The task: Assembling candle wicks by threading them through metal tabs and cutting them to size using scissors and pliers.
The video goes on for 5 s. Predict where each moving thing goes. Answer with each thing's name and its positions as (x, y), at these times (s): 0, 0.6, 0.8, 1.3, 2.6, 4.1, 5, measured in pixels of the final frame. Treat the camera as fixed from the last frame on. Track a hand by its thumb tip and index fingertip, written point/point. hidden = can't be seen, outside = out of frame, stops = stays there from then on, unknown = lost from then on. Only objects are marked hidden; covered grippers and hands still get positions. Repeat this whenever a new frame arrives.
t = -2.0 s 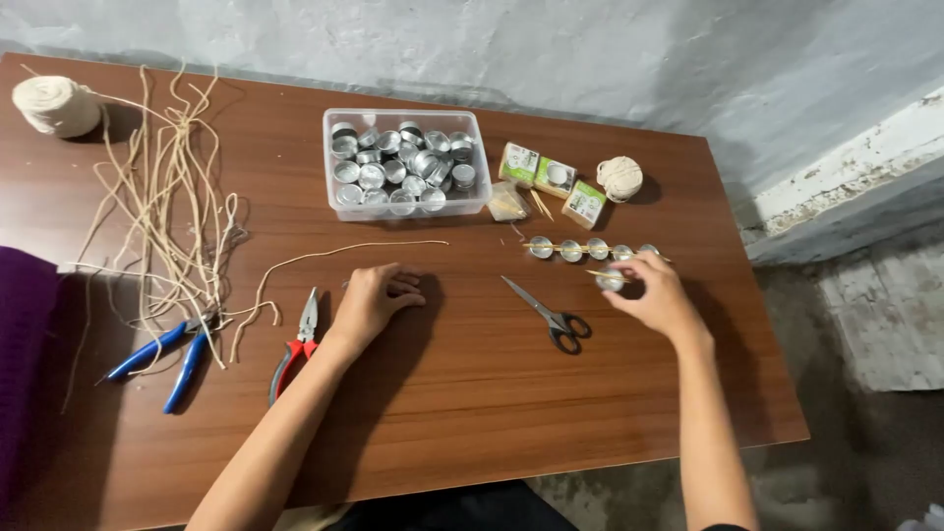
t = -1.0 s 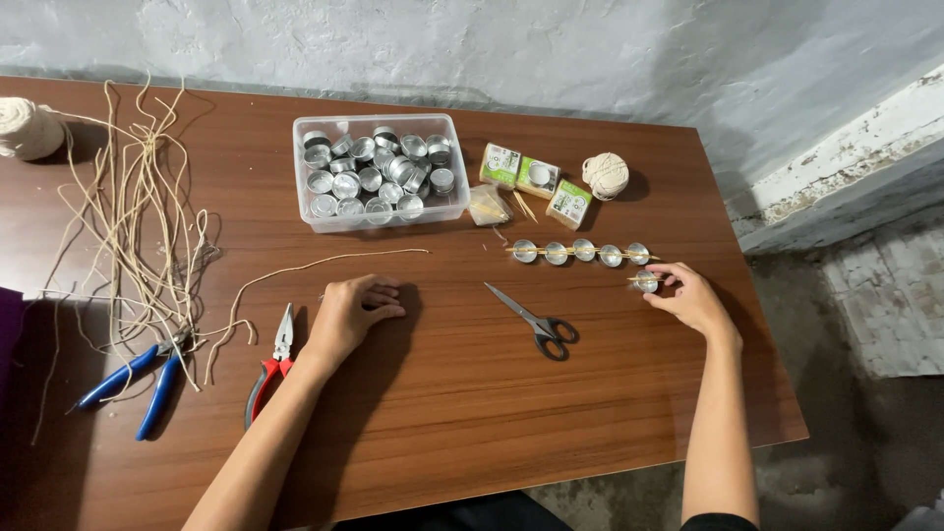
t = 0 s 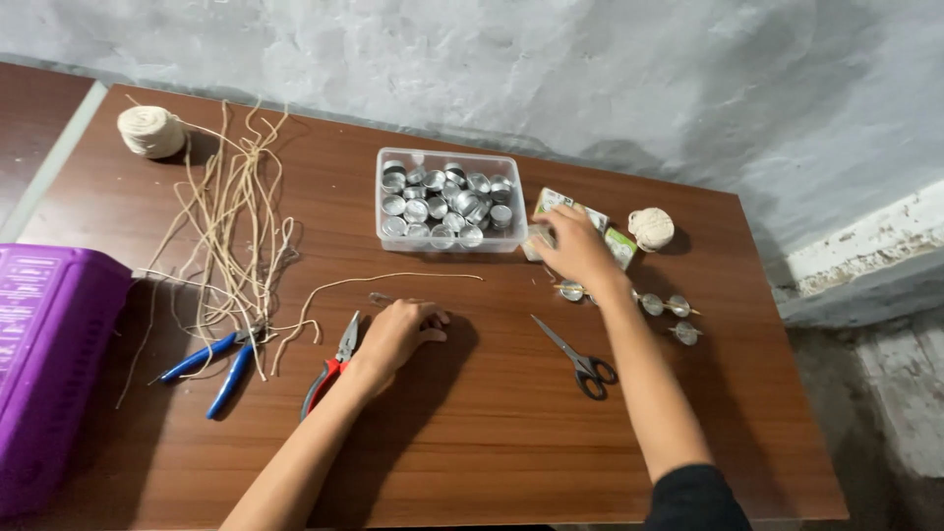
empty metal tealight cup: hidden (483, 208) (488, 204) (490, 201) (487, 301) (464, 336) (465, 339)
small coil of thin wire: (379, 298) (379, 298) (379, 298) (379, 298) (379, 298) hidden (467, 322)
left hand: (444, 337)/(438, 327) (445, 336)/(437, 324) (445, 336)/(437, 324) (446, 336)/(438, 323) (453, 337)/(444, 310) (389, 317)/(388, 294) (465, 324)/(469, 324)
right hand: (533, 241)/(533, 221) (472, 225)/(479, 202) (474, 217)/(483, 193) (479, 216)/(485, 191) (489, 317)/(495, 273) (463, 350)/(464, 340) (480, 329)/(483, 318)

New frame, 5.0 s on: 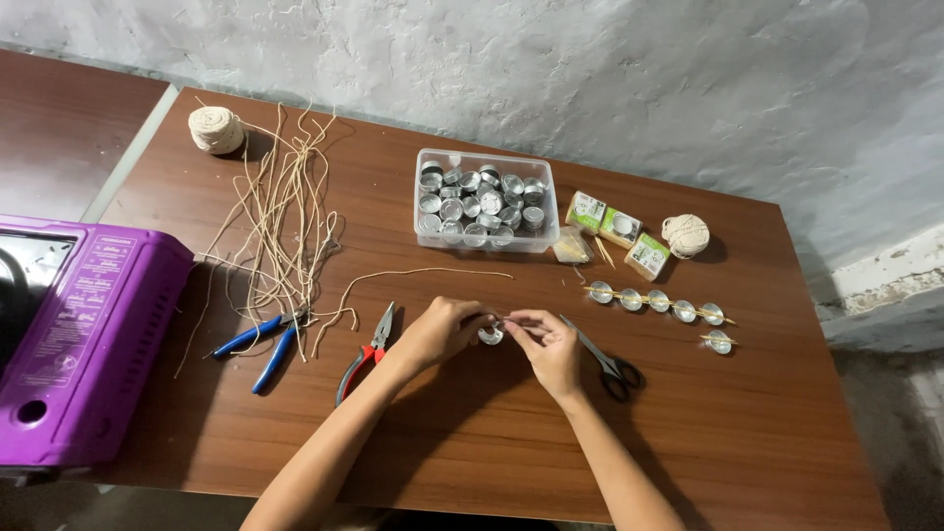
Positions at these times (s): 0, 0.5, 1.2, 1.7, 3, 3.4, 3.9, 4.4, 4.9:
left hand: (492, 318)/(496, 319) (499, 308)/(500, 298) (502, 313)/(508, 308) (503, 321)/(504, 310) (502, 318)/(500, 302) (503, 322)/(501, 308) (507, 333)/(509, 325) (510, 338)/(510, 331) (498, 311)/(497, 300)
right hand: (506, 325)/(510, 314) (514, 319)/(523, 304) (509, 323)/(506, 322) (526, 319)/(521, 323) (507, 329)/(505, 331) (508, 331)/(507, 324) (514, 321)/(514, 318) (516, 312)/(514, 308) (521, 323)/(517, 313)

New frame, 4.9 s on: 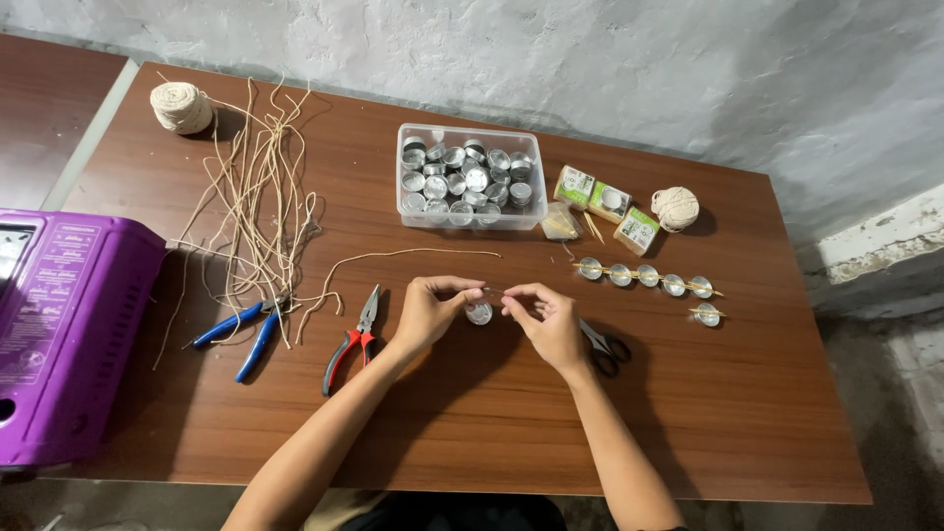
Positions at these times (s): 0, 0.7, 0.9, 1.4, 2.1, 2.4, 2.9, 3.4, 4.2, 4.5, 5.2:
black-handled scissors: (594, 338) (594, 338) (594, 338) (594, 338) (596, 346) (602, 353) (579, 353) (521, 334) (519, 339) (522, 339) (542, 334)
small coil of thin wire: (488, 292) (497, 300) (496, 301) (499, 300) (495, 288) (496, 287) (497, 287) (496, 301) (498, 310) (496, 300) (479, 285)
left hand: (484, 291)/(483, 280) (495, 301)/(494, 291) (492, 300)/(498, 292) (493, 306)/(499, 297) (486, 298)/(489, 283) (487, 297)/(489, 284) (489, 298)/(491, 283) (488, 309)/(498, 297) (495, 318)/(503, 310) (491, 308)/(496, 298) (476, 298)/(477, 269)
right hand: (508, 303)/(503, 292) (501, 304)/(498, 292) (505, 300)/(505, 290) (508, 301)/(515, 280) (602, 373)/(609, 341) (608, 378)/(610, 355) (589, 383)/(561, 354) (518, 362)/(513, 340) (511, 365)/(511, 362) (510, 355)/(511, 355) (554, 355)/(566, 314)

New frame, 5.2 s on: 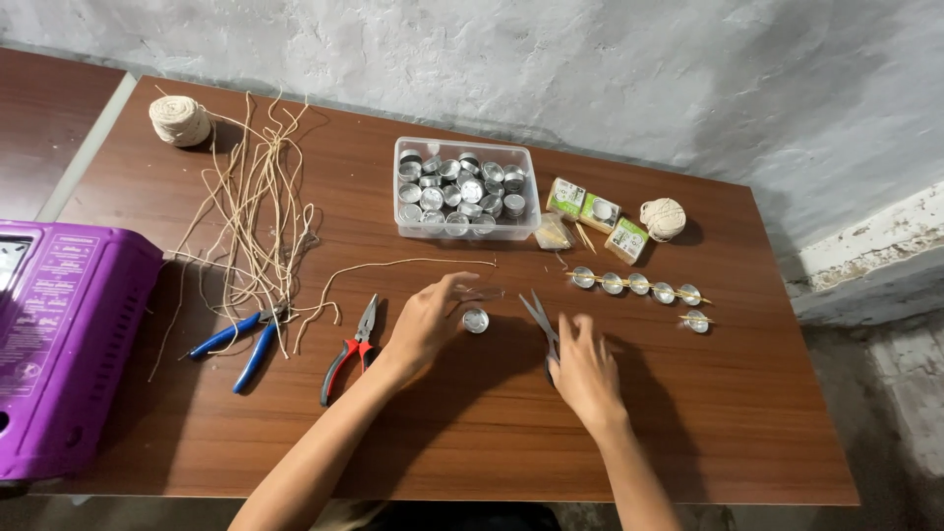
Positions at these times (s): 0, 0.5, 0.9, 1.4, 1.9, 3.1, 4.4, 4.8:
small coil of thin wire: (481, 294) (484, 306) (455, 304) (423, 296) (436, 291) (427, 294) stops
left hand: (477, 306)/(478, 278) (473, 308)/(473, 288) (446, 307)/(436, 293) (402, 297)/(396, 292) (416, 308)/(407, 297) stops
right hand: (553, 362)/(564, 322) (504, 307)/(501, 311) (473, 310)/(478, 309) (439, 302)/(439, 299) (455, 295)/(448, 290) (542, 225)/(564, 222) (546, 218)/(552, 210) (566, 251)/(573, 256)

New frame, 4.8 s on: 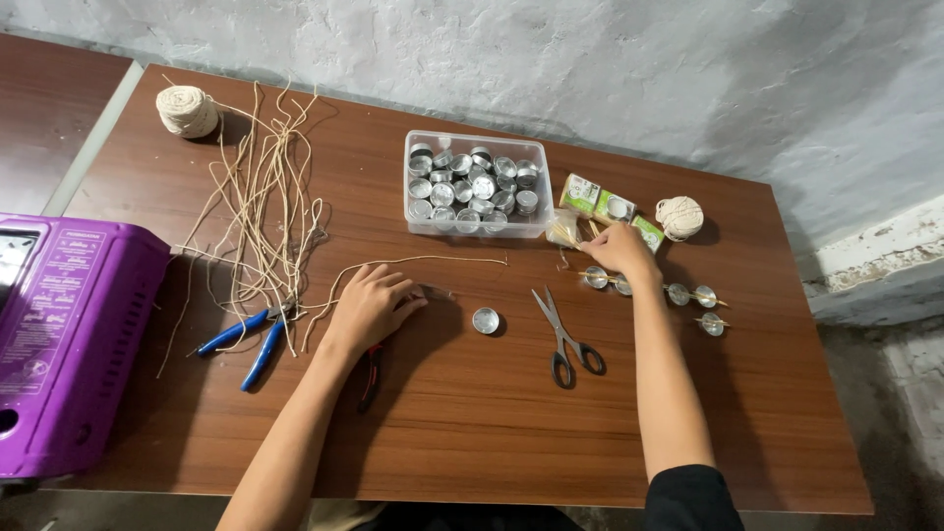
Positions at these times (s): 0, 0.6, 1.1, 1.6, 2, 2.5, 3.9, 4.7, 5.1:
wooden toothpicks: hidden (571, 239) (572, 239) (574, 241) (573, 242) (575, 247) (578, 246) (578, 247) (597, 252)
right hand: (578, 250)/(584, 255) (581, 253)/(584, 250) (582, 254)/(583, 251) (586, 254)/(589, 251) (581, 255)/(584, 252) (583, 260)/(586, 254) (589, 254)/(592, 247) (586, 256)/(588, 249) (615, 263)/(617, 259)

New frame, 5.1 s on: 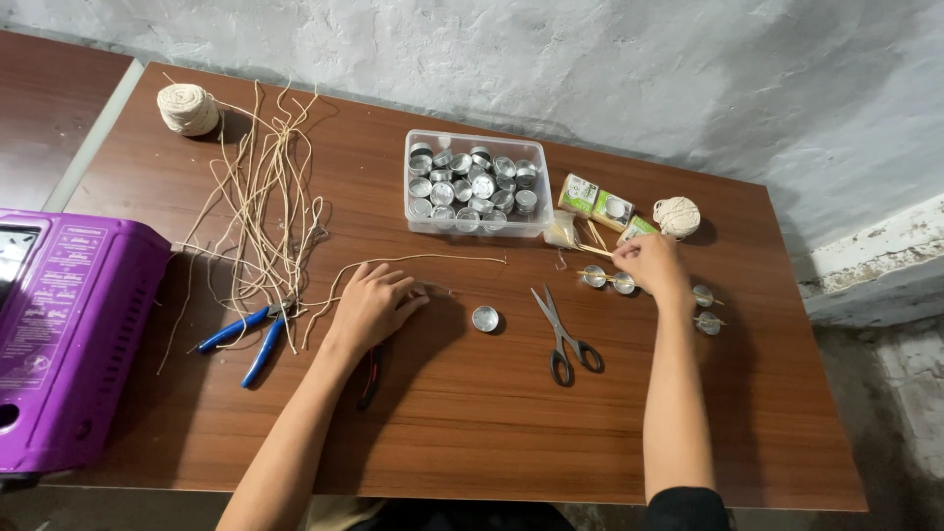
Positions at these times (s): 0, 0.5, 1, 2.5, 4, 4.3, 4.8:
wooden toothpicks: (596, 251) (472, 298) (453, 284) (462, 288) (468, 293) stops
left hand: (426, 301)/(413, 291) (487, 311)/(487, 304) (464, 297)/(458, 279) (468, 303)/(464, 280) (473, 303)/(472, 287) stops
right hand: (613, 262)/(615, 258) (484, 325)/(486, 323) (503, 276)/(505, 271) (498, 297)/(508, 289) (472, 305)/(469, 287) stops

